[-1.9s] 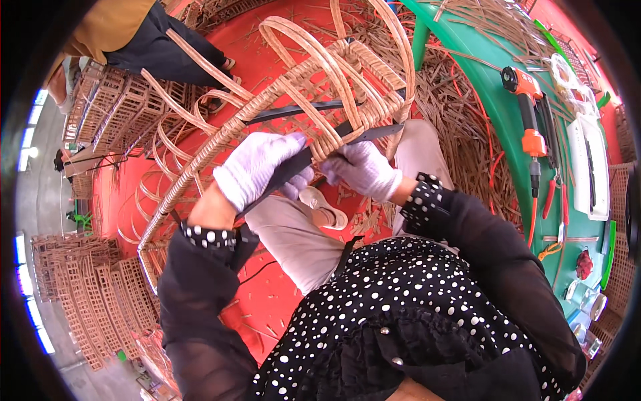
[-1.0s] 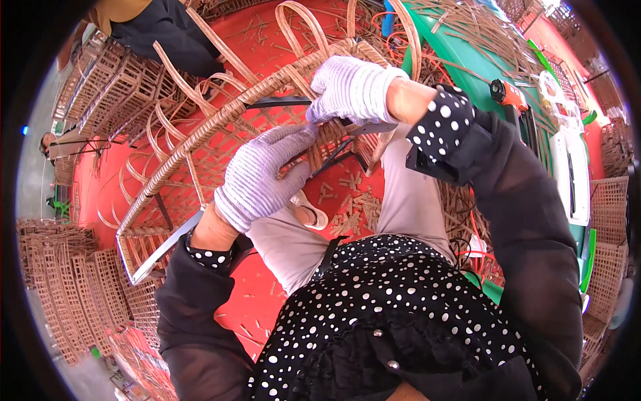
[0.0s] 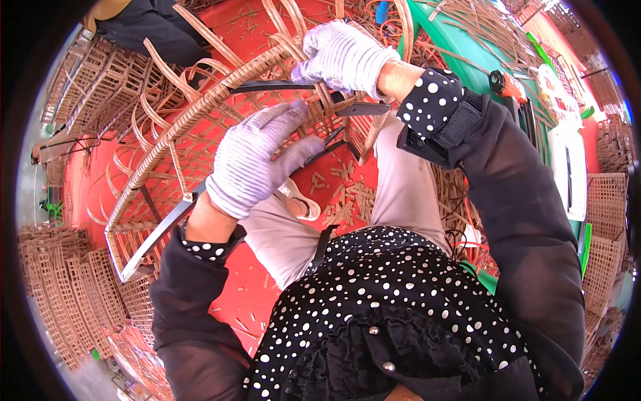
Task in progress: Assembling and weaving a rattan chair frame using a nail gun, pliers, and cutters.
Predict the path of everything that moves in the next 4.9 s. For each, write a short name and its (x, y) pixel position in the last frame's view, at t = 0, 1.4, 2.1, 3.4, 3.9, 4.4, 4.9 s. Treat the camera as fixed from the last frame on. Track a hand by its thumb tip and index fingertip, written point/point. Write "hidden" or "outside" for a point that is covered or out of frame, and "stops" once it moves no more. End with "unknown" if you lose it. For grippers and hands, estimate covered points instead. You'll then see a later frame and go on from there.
left hand: (305, 137)/(301, 107) (308, 137)/(294, 114) (318, 136)/(322, 98) (321, 142)/(329, 104) (320, 139)/(328, 106) (317, 142)/(329, 106) (306, 152)/(326, 110)
right hand: (289, 77)/(317, 72) (291, 93)/(321, 96) (305, 92)/(315, 88) (338, 134)/(333, 110) (343, 121)/(345, 100) (340, 129)/(341, 102) (327, 135)/(338, 107)

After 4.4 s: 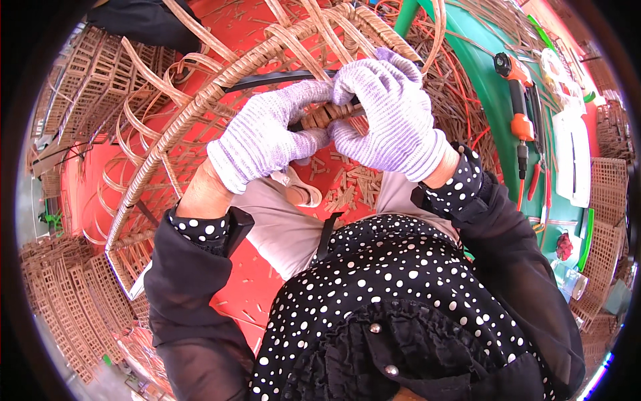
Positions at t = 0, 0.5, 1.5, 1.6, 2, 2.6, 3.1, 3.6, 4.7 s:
woven rattan chair frame: (220, 110) (223, 114) (226, 117) (230, 116) (232, 116) (235, 112) (234, 109) (234, 114) (287, 71)
left hand: (320, 135)/(330, 94) (308, 147)/(327, 99) (324, 127)/(330, 106) (330, 133)/(333, 100) (325, 137)/(329, 97) (322, 145)/(330, 98) (320, 141)/(323, 91) (320, 149)/(326, 98) (281, 138)/(298, 93)
right hand: (344, 120)/(346, 91) (331, 127)/(343, 96) (325, 140)/(338, 101) (326, 137)/(339, 98) (330, 139)/(339, 101) (336, 140)/(323, 123) (334, 135)/(326, 115) (332, 149)/(324, 121) (594, 142)/(597, 139)

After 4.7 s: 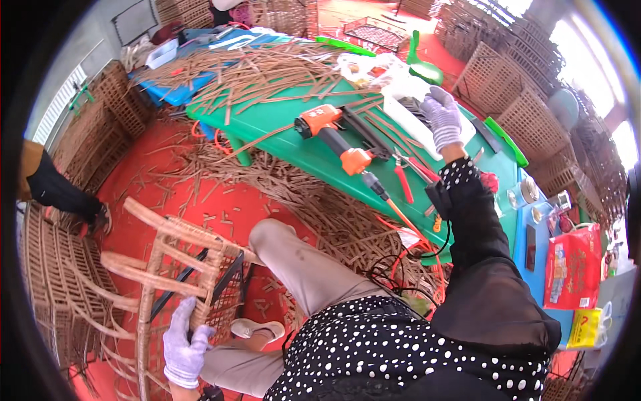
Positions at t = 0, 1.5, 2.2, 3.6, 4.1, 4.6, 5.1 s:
woven rattan chair frame: (175, 291) (180, 352) (179, 345) (185, 294) (188, 290) (188, 290) (181, 302)
orange and black nail gun: (337, 138) (222, 300) (207, 317) (319, 134) stops
left hand: (201, 331)/(191, 299) (224, 316)/(214, 290) (223, 313)/(218, 295) (189, 315)/(195, 299) (191, 304)/(192, 290) (186, 306)/(193, 291) (182, 312)/(191, 294)
right hand: (425, 96)/(427, 88) (260, 311)/(259, 289) (241, 344)/(239, 309) (363, 100)/(363, 105) (430, 183)/(434, 178) (435, 184)/(436, 179) (410, 177)/(413, 148)

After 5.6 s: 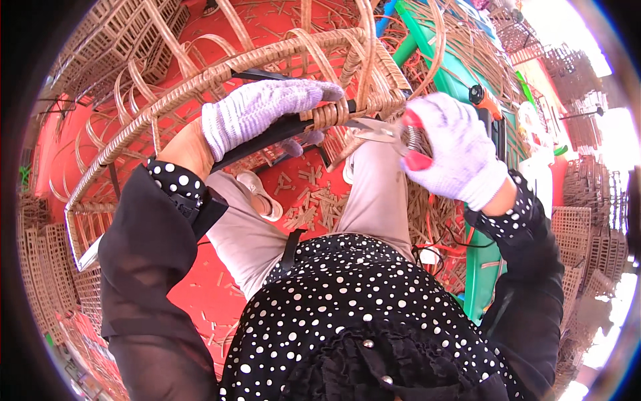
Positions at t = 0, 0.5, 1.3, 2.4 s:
woven rattan chair frame: (215, 100) (200, 112) (220, 102) (226, 104)
red-handled cutters: (401, 138) (358, 114) (509, 202) hidden
left hand: (325, 87)/(336, 97) (321, 88)/(338, 97) (316, 135)/(304, 96) (327, 143)/(323, 103)
right hand: (414, 151)/(417, 108) (367, 125)/(367, 86) (496, 203)/(513, 201) (340, 73)/(339, 80)

